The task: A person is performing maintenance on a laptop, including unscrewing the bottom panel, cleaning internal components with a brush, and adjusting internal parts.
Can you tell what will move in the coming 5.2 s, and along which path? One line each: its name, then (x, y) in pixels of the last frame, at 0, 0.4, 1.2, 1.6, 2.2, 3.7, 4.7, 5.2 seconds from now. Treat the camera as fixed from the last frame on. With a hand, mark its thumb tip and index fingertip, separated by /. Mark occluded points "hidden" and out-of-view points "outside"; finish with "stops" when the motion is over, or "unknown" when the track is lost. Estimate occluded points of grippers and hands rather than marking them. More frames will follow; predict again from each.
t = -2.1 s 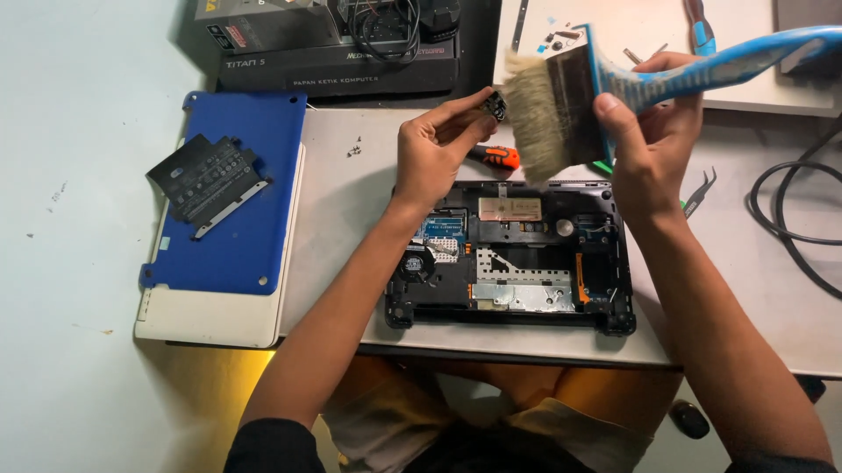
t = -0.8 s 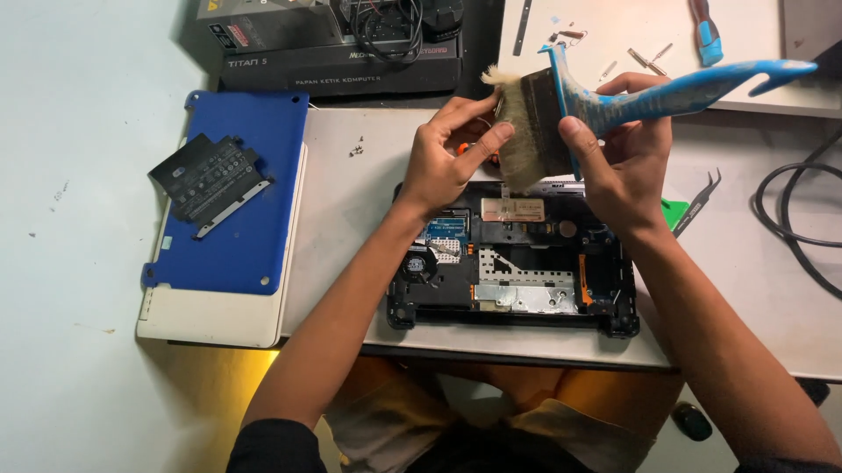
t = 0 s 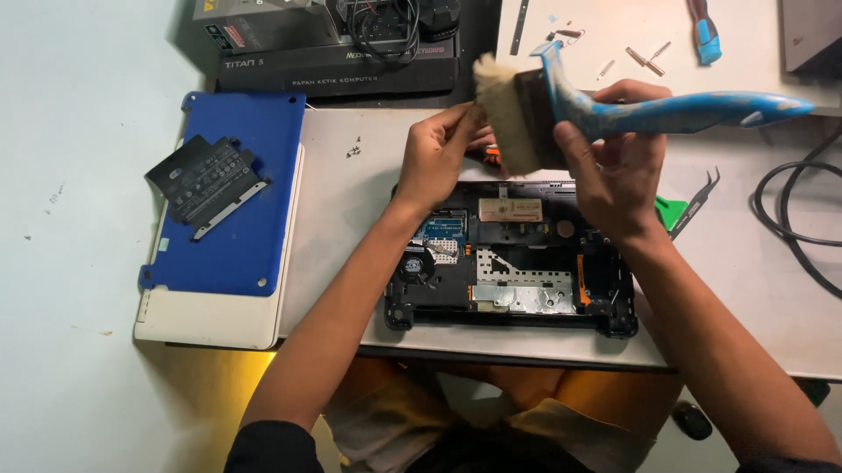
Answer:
blue-handled wide paintbrush: (595, 118) (585, 123) (594, 114) (584, 126) (584, 132) (601, 115) stops
small wireless circuit card: hidden hidden (479, 98) (475, 96) hidden (497, 123) stops
left hand: (481, 113)/(495, 107) (488, 116)/(496, 111) (480, 110)/(491, 104) (474, 109)/(487, 102) (480, 115)/(489, 106) (496, 129)/(503, 128) (494, 124)/(496, 137) (490, 125)/(496, 136)
right hand: (566, 131)/(609, 94) (557, 136)/(592, 98) (561, 127)/(598, 91) (553, 135)/(589, 103) (552, 140)/(585, 105) (570, 124)/(614, 92) (567, 123)/(604, 93) (564, 130)/(607, 92)

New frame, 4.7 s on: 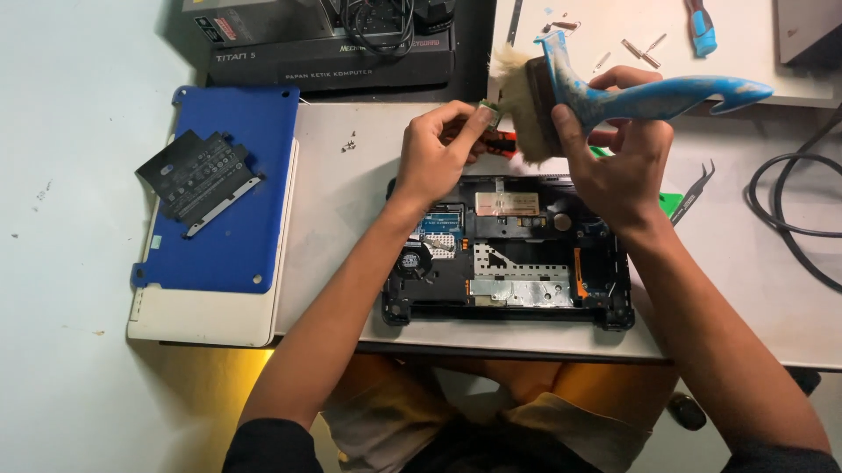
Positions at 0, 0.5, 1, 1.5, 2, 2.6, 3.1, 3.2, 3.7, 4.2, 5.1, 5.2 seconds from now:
blue-handled wide paintbrush: (599, 104) (593, 103) (609, 95) (605, 92) (610, 90) (610, 89) (603, 96) (608, 94) (599, 98) (600, 99) (613, 94) (617, 89)
left hand: (489, 115)/(491, 129) (485, 116)/(491, 128) (497, 123)/(500, 127) (491, 119)/(499, 128) (482, 108)/(491, 125) (484, 108)/(486, 134) (483, 104)/(484, 131) (482, 106)/(484, 132) (484, 109)/(486, 133) (485, 116)/(501, 112) (494, 128)/(492, 104) (498, 135)/(503, 115)
right hand: (563, 113)/(600, 82) (560, 120)/(603, 80) (577, 109)/(623, 71) (570, 108)/(614, 70) (580, 106)/(623, 70) (579, 102)/(622, 68) (568, 109)/(614, 74) (576, 105)/(621, 71) (563, 110)/(609, 76) (565, 112)/(610, 77) (585, 112)/(621, 74) (589, 102)/(628, 69)

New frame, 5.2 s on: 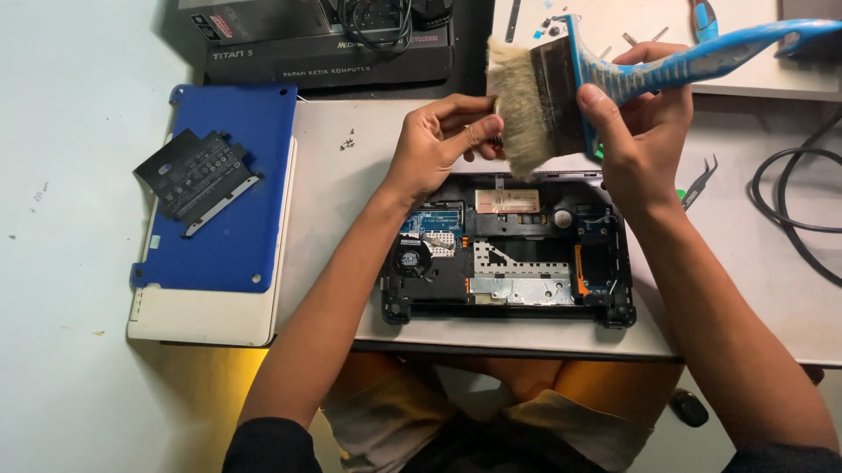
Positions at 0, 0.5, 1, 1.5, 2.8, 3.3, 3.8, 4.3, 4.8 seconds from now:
blue-handled wide paintbrush: (616, 83) (627, 75) (642, 75) outside (819, 209) stops
small wireless circuit card: hidden hidden (513, 106) (547, 129) (520, 149) (559, 143) (582, 136) (566, 161) (587, 141)
black laptop with exposed internals: (507, 248) (507, 248) (507, 248) (507, 248) (507, 248) (507, 248) (486, 241) (478, 234) (476, 236)
left hand: (497, 130)/(501, 110) (497, 129)/(503, 101) (508, 129)/(511, 95) (540, 137)/(544, 123) (511, 149)/(516, 137) (533, 160)/(532, 149) (514, 224)/(509, 168) (523, 189)/(523, 170) (520, 189)/(517, 179)
right hand: (588, 96)/(626, 63) (603, 90)/(634, 58) (608, 90)/(658, 54) outside (540, 173)/(532, 126) (568, 147)/(569, 138) (598, 156)/(592, 121) (580, 166)/(579, 156) (577, 158)/(604, 109)

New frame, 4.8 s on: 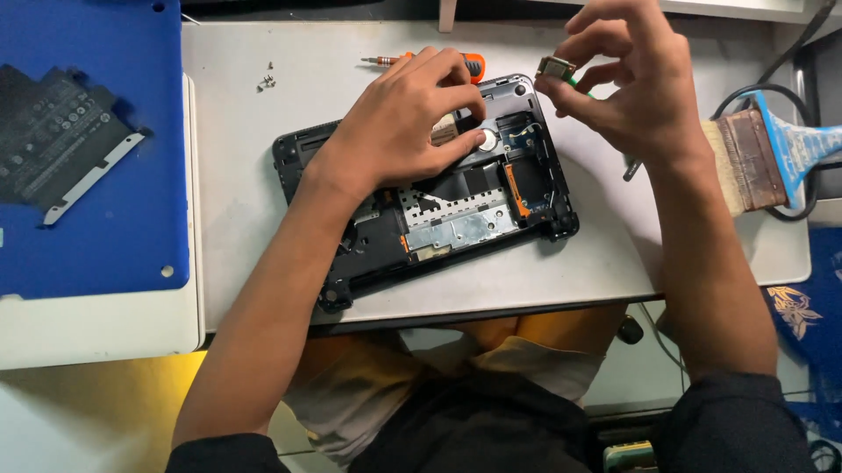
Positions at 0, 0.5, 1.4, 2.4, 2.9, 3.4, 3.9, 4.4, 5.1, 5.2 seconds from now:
small wireless circuit card: (555, 70) (521, 122) (514, 126) (513, 135) (518, 124) (518, 132) (526, 133) stops
thin black and white antenna wires: (547, 191) (547, 191) (547, 191) (547, 191) (547, 191) (547, 191) (539, 174) (540, 176) (536, 188) (536, 188)
left hand: (476, 131)/(472, 118) (477, 158)/(496, 134) (478, 137)/(486, 119) (476, 146)/(494, 118) (499, 154)/(510, 118) (504, 150)/(500, 126) (513, 139)/(513, 117) (512, 136)/(525, 115) stops
right hand: (541, 92)/(582, 28) (536, 127)/(525, 116) (542, 133)/(517, 121) (543, 144)/(519, 132) (536, 139)/(532, 112) (535, 142)/(533, 126) (555, 157)/(562, 152) (546, 147)/(545, 118) (548, 134)/(538, 82) (547, 139)/(543, 77)

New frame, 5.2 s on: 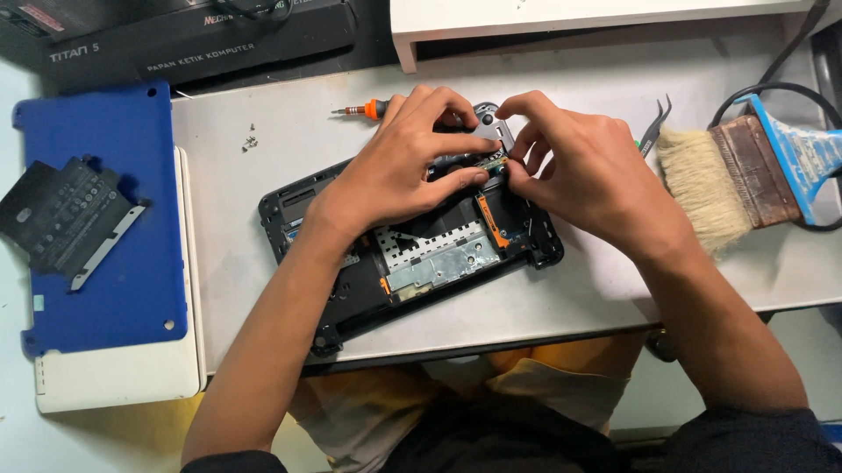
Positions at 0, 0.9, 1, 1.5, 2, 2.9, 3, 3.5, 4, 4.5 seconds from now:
thin black and white antenna wires: (528, 210) (528, 210) (528, 210) (528, 210) (528, 210) (523, 201) (524, 194) (520, 195) (520, 197) (547, 198)
left hand: (481, 175)/(492, 151) (478, 178)/(489, 150) (477, 175)/(489, 151) (480, 179)/(493, 153) (479, 171)/(498, 146) (481, 176)/(494, 155) (479, 175)/(493, 154) (479, 177)/(490, 156) (478, 173)/(483, 149) (477, 181)/(477, 167)
right hand: (519, 173)/(503, 114) (507, 174)/(506, 154) (509, 172)/(504, 155) (508, 174)/(507, 162) (510, 168)/(511, 158) (533, 191)/(520, 179) (539, 201)/(525, 176) (521, 174)/(528, 153) (524, 191)/(506, 153) (551, 185)/(522, 147)

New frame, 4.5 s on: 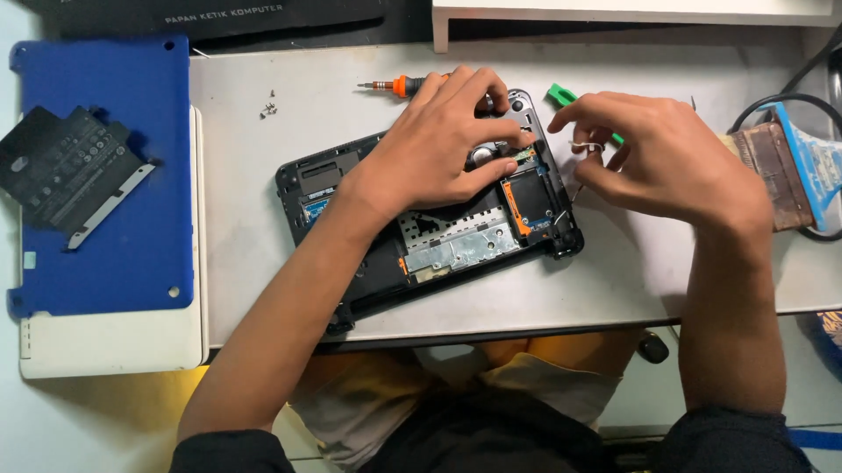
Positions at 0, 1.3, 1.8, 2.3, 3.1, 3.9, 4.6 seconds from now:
small wireless circuit card: (522, 155) hidden hidden hidden (547, 177) stops
black laptop with exposed internals: (428, 210) (450, 195) (453, 185) (471, 210) (465, 211) (448, 225) (448, 225)
orange and black screwdriver: (412, 87) (412, 87) (409, 58) (331, 95) (412, 65) (484, 68) (545, 56)
cluster of tiny screws: (268, 109) (268, 109) (268, 109) (268, 109) (352, 70) (414, 65) hidden
thin black and white antenna wires: (581, 181) (532, 147) (541, 179) stops
left hand: (512, 159)/(513, 144) (515, 139)/(518, 132) (544, 187)/(532, 123) (543, 213)/(541, 166) (547, 201)/(570, 142) (410, 80)/(421, 67) (341, 83)/(347, 70)
right hand: (585, 168)/(560, 128) (523, 91)/(526, 80) (439, 67)/(441, 28) (348, 108)/(348, 70) (449, 72)/(436, 35) (509, 79)/(499, 54) (572, 64)/(559, 40)

